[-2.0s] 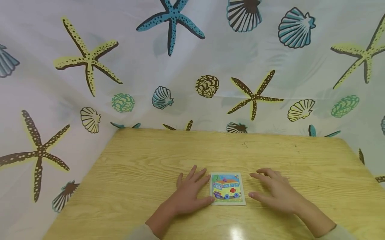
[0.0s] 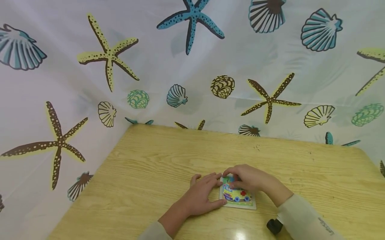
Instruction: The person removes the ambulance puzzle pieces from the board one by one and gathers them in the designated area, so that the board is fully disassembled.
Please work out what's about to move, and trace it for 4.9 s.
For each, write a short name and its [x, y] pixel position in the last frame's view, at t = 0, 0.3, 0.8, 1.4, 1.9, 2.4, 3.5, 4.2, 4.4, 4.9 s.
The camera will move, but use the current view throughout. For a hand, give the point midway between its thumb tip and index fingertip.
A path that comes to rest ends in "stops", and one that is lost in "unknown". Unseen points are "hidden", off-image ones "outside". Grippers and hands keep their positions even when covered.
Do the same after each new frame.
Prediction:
green and blue corner puzzle piece: [227, 181] [227, 181] [228, 180] [238, 175] [259, 177] [261, 181] hidden hidden hidden hidden
right hand: [213, 174] [212, 175] [212, 175] [223, 168] [240, 170] [245, 174] [220, 174] stops

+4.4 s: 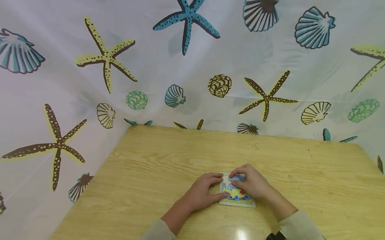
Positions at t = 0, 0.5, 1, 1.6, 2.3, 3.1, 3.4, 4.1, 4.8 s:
blue and orange edge puzzle piece: [236, 179] [235, 179] [236, 179] [245, 176] [274, 179] [273, 181] [274, 181] [277, 182] [277, 182]
right hand: [217, 174] [218, 172] [220, 171] [228, 168] [252, 171] [252, 172] [243, 169] [226, 178] [226, 178]

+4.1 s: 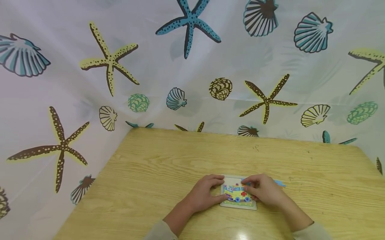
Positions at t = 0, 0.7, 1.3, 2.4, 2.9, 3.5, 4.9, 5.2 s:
blue sky corner puzzle piece: [246, 183] [243, 182] [254, 180] [296, 184] [295, 184] hidden [297, 185] [297, 185]
right hand: [227, 179] [227, 180] [235, 173] [275, 176] [273, 174] [238, 176] [217, 181] [220, 177]

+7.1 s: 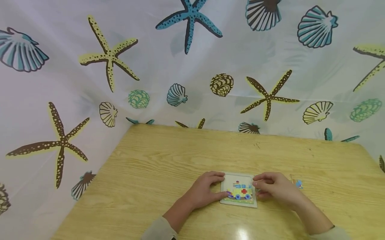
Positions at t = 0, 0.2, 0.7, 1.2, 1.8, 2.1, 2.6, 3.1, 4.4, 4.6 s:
yellow ambulance window puzzle piece: [238, 188] [238, 188] [238, 188] [238, 187] [240, 187] [242, 185] [256, 184] [272, 189] hidden hidden
right hand: [236, 175] [230, 175] [225, 176] [225, 176] [227, 176] [231, 175] [241, 175] [255, 179] [248, 182] [241, 181]

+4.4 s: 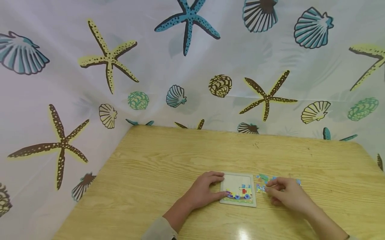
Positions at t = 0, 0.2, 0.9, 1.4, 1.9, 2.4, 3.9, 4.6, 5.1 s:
red cross puzzle piece: [246, 189] [246, 189] [245, 190] [244, 191] [248, 191] [273, 190] [296, 193] stops
right hand: [248, 182] [240, 181] [231, 184] [232, 183] [234, 183] [255, 181] [274, 182] [244, 182] [222, 181]

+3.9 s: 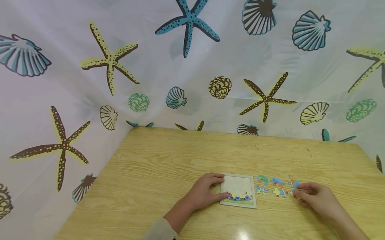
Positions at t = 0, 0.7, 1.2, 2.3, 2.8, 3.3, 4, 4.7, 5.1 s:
purple bumper corner puzzle piece: [230, 197] [230, 197] [230, 197] [232, 195] [254, 193] [263, 198] [263, 202] hidden hidden
right hand: [274, 183] [244, 183] [222, 182] [220, 181] [238, 183] [247, 188] [246, 190] [225, 191] [224, 192]

